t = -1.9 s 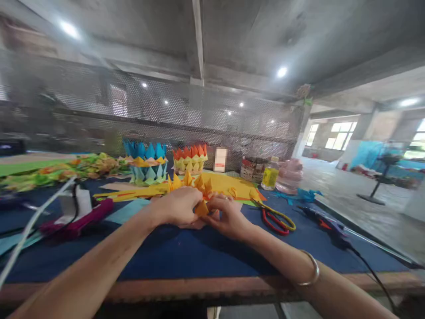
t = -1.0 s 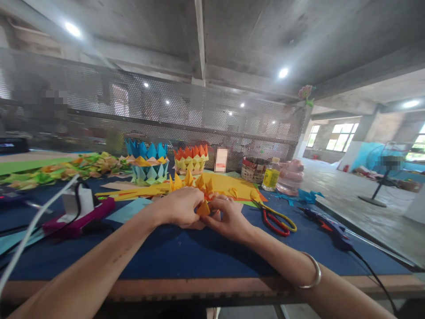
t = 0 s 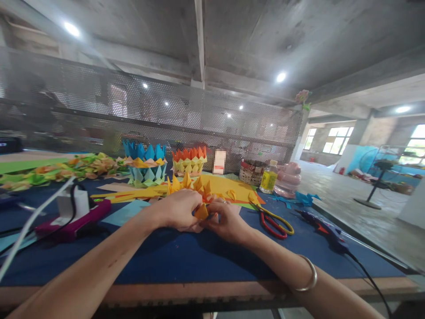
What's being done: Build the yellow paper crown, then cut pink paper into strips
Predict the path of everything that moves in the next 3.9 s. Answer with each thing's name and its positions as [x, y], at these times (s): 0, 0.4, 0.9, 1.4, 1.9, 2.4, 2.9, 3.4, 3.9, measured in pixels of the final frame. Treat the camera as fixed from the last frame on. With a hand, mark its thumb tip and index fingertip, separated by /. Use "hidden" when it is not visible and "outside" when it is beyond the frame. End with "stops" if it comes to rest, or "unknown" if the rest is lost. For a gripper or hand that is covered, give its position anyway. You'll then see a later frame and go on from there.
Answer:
left hand: [198, 223]/[192, 224] [197, 221]/[193, 220] [194, 165]/[185, 171] [178, 180]/[169, 182] [181, 189]/[177, 190] [183, 187]/[181, 188] [185, 184]/[184, 184] [185, 186]/[186, 187] [185, 164]/[182, 164]
right hand: [200, 222]/[206, 224] [215, 211]/[207, 213] [222, 193]/[226, 198] [226, 188]/[229, 194] [218, 198]/[218, 198] [218, 200]/[213, 196] [227, 188]/[225, 190] [225, 203]/[229, 202] [224, 202]/[227, 200]

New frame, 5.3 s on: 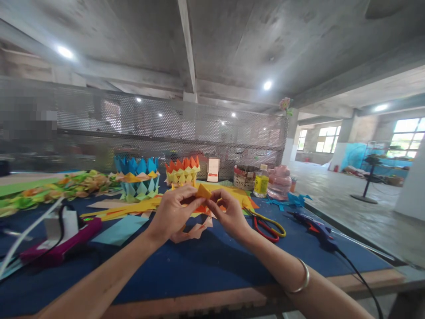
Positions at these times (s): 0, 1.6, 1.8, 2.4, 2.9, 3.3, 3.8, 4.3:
yellow and pink paper crown: [193, 214] [186, 213] [186, 213] [183, 216] [183, 214] [182, 209] [181, 214] [180, 213]
blue hot glue gun: [318, 230] [318, 230] [318, 230] [315, 224] [309, 202] [222, 175] [202, 202] [201, 203]
left hand: [205, 198]/[207, 199] [194, 183]/[193, 189] [194, 183]/[192, 189] [196, 189]/[193, 190] [195, 187]/[192, 189] [179, 172]/[178, 177] [181, 176]/[182, 181] [183, 177]/[183, 182]
right hand: [205, 201]/[207, 201] [219, 216]/[222, 227] [243, 219]/[241, 224] [315, 229]/[337, 243] [300, 212]/[306, 213] [214, 188]/[217, 186] [201, 212]/[202, 212] [200, 213]/[202, 216]

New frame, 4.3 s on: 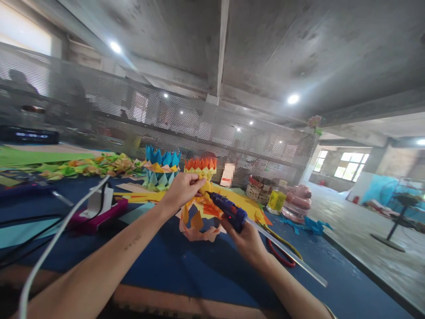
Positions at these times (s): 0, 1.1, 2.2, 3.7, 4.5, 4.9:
yellow and pink paper crown: [201, 214] [200, 213] [203, 210] [203, 213] [210, 223] [210, 222]
blue hot glue gun: [230, 210] [229, 213] [293, 225] [344, 265] stops
left hand: [209, 179]/[207, 184] [204, 171]/[203, 171] [201, 171]/[202, 176] [213, 186]/[205, 194] [218, 221]/[212, 231] [214, 221]/[204, 225]
right hand: [222, 219]/[221, 222] [221, 220]/[220, 224] [284, 231]/[286, 240] [216, 232]/[215, 235] [213, 256]/[211, 258] [209, 249]/[217, 255]

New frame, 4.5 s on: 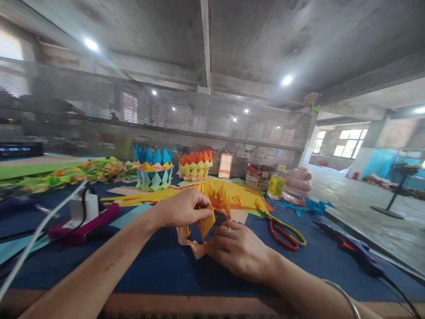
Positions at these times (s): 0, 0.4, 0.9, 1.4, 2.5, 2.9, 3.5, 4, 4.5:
left hand: [213, 214]/[207, 224] [208, 214]/[199, 220] [207, 218]/[200, 223] [204, 221]/[201, 226] [208, 226]/[214, 225] [203, 239]/[212, 216] [205, 240]/[207, 228] [200, 239]/[205, 228] [201, 237]/[207, 230]
right hand: [210, 250]/[209, 252] [205, 243]/[215, 248] [210, 237]/[216, 248] [210, 236]/[212, 243] [211, 235]/[216, 245] [212, 234]/[217, 243] [209, 235]/[219, 242] [207, 237]/[215, 244] [206, 238]/[216, 242]

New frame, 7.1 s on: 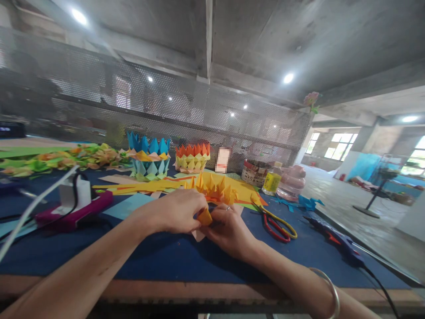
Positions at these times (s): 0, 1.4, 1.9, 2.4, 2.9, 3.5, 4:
yellow and pink paper crown: [207, 206] [204, 204] [227, 210] [227, 223] [216, 216] [205, 202] [201, 203]
left hand: [198, 223]/[197, 223] [214, 206]/[212, 198] [213, 185]/[210, 187] [216, 193]/[209, 180] [220, 195]/[203, 175] [193, 180]/[191, 181] [190, 169]/[186, 174]
right hand: [200, 226]/[210, 234] [204, 206]/[207, 204] [235, 181]/[236, 185] [228, 192]/[229, 194] [232, 189]/[233, 192] [226, 189]/[226, 192] [233, 184]/[234, 185]

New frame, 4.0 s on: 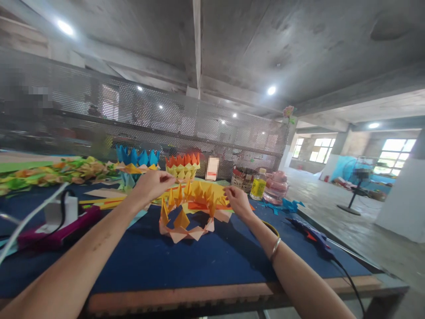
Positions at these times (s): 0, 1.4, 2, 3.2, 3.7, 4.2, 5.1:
blue hot glue gun: [315, 237] [315, 237] [315, 237] [315, 237] [313, 231] [305, 209] [219, 216]
left hand: [178, 179]/[175, 184] [196, 189]/[208, 177] [205, 187]/[206, 188] [203, 184]/[203, 190] stops
right hand: [221, 191]/[222, 192] [213, 194]/[215, 184] [210, 199]/[207, 201] [279, 218]/[274, 215] [314, 225]/[322, 236] [298, 220]/[302, 219] [215, 224]/[215, 219]

